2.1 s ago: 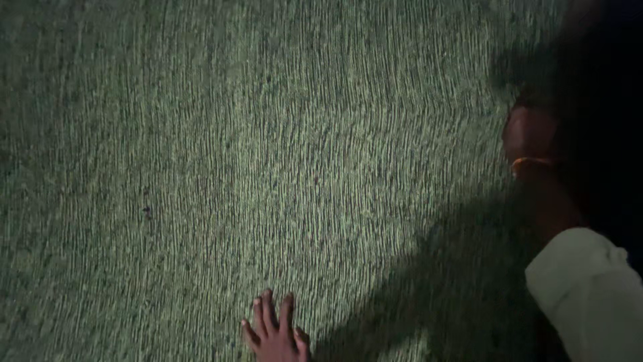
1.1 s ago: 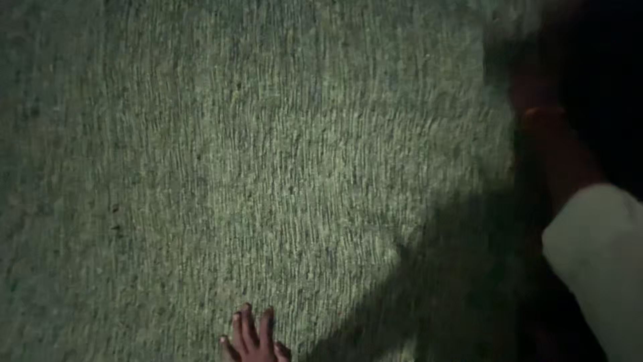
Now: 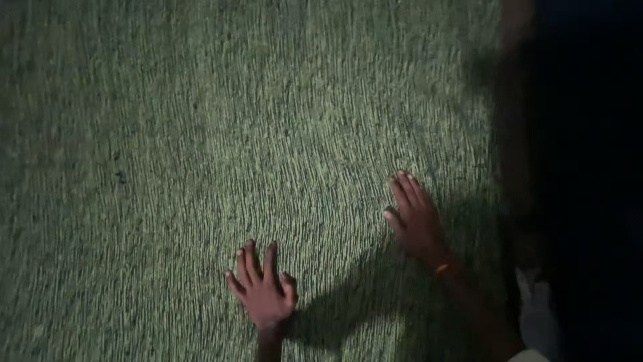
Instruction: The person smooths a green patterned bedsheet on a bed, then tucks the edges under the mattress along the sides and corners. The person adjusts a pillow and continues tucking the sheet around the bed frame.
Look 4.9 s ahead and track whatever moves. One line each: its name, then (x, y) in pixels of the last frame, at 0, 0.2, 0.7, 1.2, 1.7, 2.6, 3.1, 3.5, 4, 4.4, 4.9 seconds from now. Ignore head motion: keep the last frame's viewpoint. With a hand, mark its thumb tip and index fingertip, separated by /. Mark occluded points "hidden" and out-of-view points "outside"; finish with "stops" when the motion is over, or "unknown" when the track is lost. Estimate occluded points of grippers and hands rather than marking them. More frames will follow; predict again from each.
green patterned bedsheet: (256, 181) (248, 189) (246, 188) (265, 178) (258, 178) (251, 140) (252, 146) (245, 134) (230, 114) (228, 106) (241, 101)
left hand: (283, 272)/(269, 245) (283, 273)/(268, 245) (284, 273)/(268, 243) (288, 270)/(273, 240) (293, 255)/(274, 228) (320, 148)/(310, 117) (311, 211)/(292, 174) (305, 186)/(288, 147) (292, 144)/(273, 103) (306, 106)/(273, 59) (389, 127)/(367, 91)
right hand: (385, 210)/(392, 178) (384, 204)/(394, 175) (416, 209)/(424, 180) (493, 201)/(482, 177) (429, 250)/(436, 222) (421, 114)/(424, 79) (431, 92)/(446, 58) (441, 120)/(460, 115) (456, 73)/(469, 68) (456, 7)/(463, 2) (409, 54)/(426, 15)

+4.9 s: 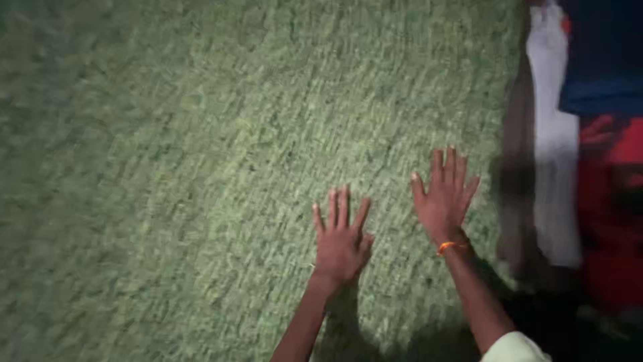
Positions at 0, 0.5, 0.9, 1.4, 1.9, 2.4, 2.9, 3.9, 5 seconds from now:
green patterned bedsheet: (251, 161) (246, 197) (236, 290) (205, 320) (191, 328) (200, 330) (184, 326) outside outside
left hand: (372, 237)/(364, 198) (387, 283)/(368, 234) (368, 280)/(350, 237) outside outside outside outside outside outside
right hand: (413, 177)/(439, 152) (413, 310)/(427, 283) (400, 307)/(404, 281) outside outside outside outside outside outside

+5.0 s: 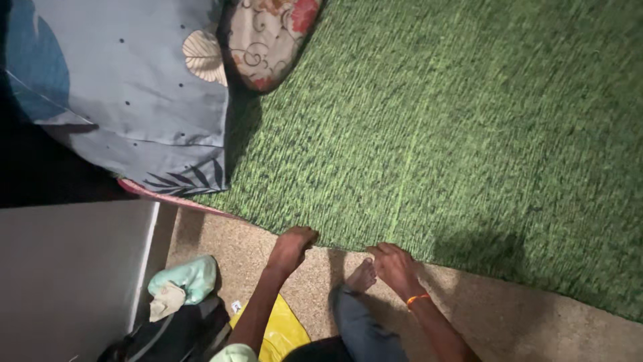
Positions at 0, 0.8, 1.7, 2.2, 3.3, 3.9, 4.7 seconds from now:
green patterned bedsheet: (442, 126) (406, 110) (270, 195) (243, 240) (211, 230) (240, 218) (256, 208)
left hand: (305, 246)/(313, 239) (248, 233)/(256, 219) (266, 201)/(274, 183) (174, 167)/(170, 160) (165, 189)/(158, 180) (161, 180)/(156, 181) (147, 169)/(147, 163)
right hand: (378, 259)/(369, 247) (335, 247)/(340, 214) (302, 216)/(313, 186) (305, 209)/(299, 193) (286, 217)/(278, 209) (290, 216)/(289, 208) (358, 236)/(354, 218)

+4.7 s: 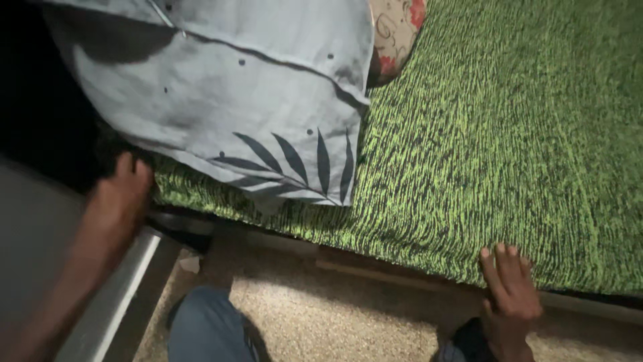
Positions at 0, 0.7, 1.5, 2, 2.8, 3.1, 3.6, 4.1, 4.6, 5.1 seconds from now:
green patterned bedsheet: (497, 151) (501, 92) (501, 92) (501, 92) (501, 92) (501, 92) (501, 92) (501, 92) (403, 132) (340, 174)
grey-blue leaf-print pillow: (226, 75) (232, 33) (204, 14) outside (200, 7) (201, 11) (211, 19) (194, 48) stops
beige floral cushion: (397, 35) (397, 35) outside outside (384, 12) (365, 10) (379, 35) (356, 67) stops
left hand: (132, 191)/(135, 181) (342, 216)/(345, 210) (322, 110)/(338, 51) (297, 14)/outside (287, 97)/(314, 58) (310, 135)/(315, 86) (263, 129)/(169, 61) (152, 160)/(77, 170) (158, 153)/(174, 175) (147, 175)/(156, 198)
right hand: (488, 288)/(488, 253) (294, 109)/(349, 50) (342, 63)/(366, 10) (364, 66)/(358, 12) (383, 102)/(409, 47) (379, 92)/(372, 39) (353, 104)/(369, 54) (266, 193)/(267, 156) (221, 190)/(219, 182) (209, 208)/(221, 201)

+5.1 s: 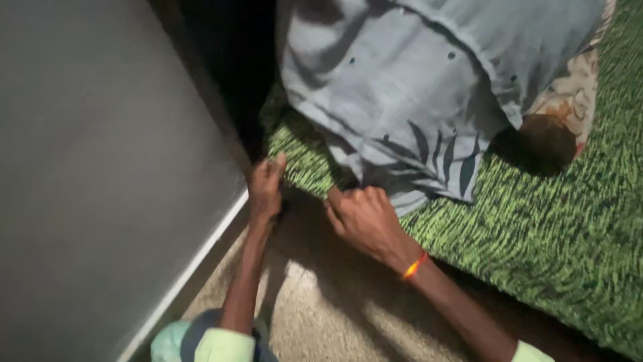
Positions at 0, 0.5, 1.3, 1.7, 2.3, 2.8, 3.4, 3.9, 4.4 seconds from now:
green patterned bedsheet: (553, 226) (534, 231) (640, 208) outside (590, 230) (565, 225) (553, 220) (543, 217) (548, 215)
left hand: (278, 155)/(277, 177) (261, 149)/(265, 165) (291, 142)/(265, 134) (278, 139)/(272, 151) (283, 148)/(285, 146) (274, 168)/(267, 147) (282, 165)/(276, 148) (290, 167)/(280, 153) (282, 181)/(275, 157)
right hand: (330, 203)/(340, 198) (313, 217)/(307, 191) (423, 282)/(445, 252) (462, 281)/(476, 243) (305, 184)/(282, 144) (283, 153)/(277, 135) (289, 151)/(286, 143) (274, 156)/(278, 148) (290, 160)/(295, 154)

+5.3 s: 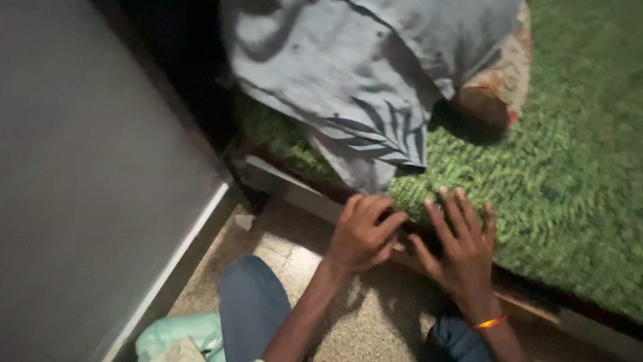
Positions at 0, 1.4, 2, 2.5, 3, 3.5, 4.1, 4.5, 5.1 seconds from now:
green patterned bedsheet: (558, 176) (618, 205) (622, 205) outside outside outside outside (630, 222) (607, 219)
left hand: (393, 224)/(400, 207) (407, 265)/(424, 240) (525, 266)/(521, 269) (506, 287)/(524, 289) (490, 331)/(533, 304) (512, 330)/(514, 293) (473, 297)/(484, 263) (422, 293)/(437, 260) (345, 213)/(343, 224)
right hand: (418, 237)/(430, 202) (526, 300)/(517, 276) (637, 329)/(622, 302) (622, 360)/(632, 334) outside/(624, 346) (554, 342)/(555, 313) (541, 318)/(543, 297) (493, 322)/(493, 292) (475, 293)/(481, 278)

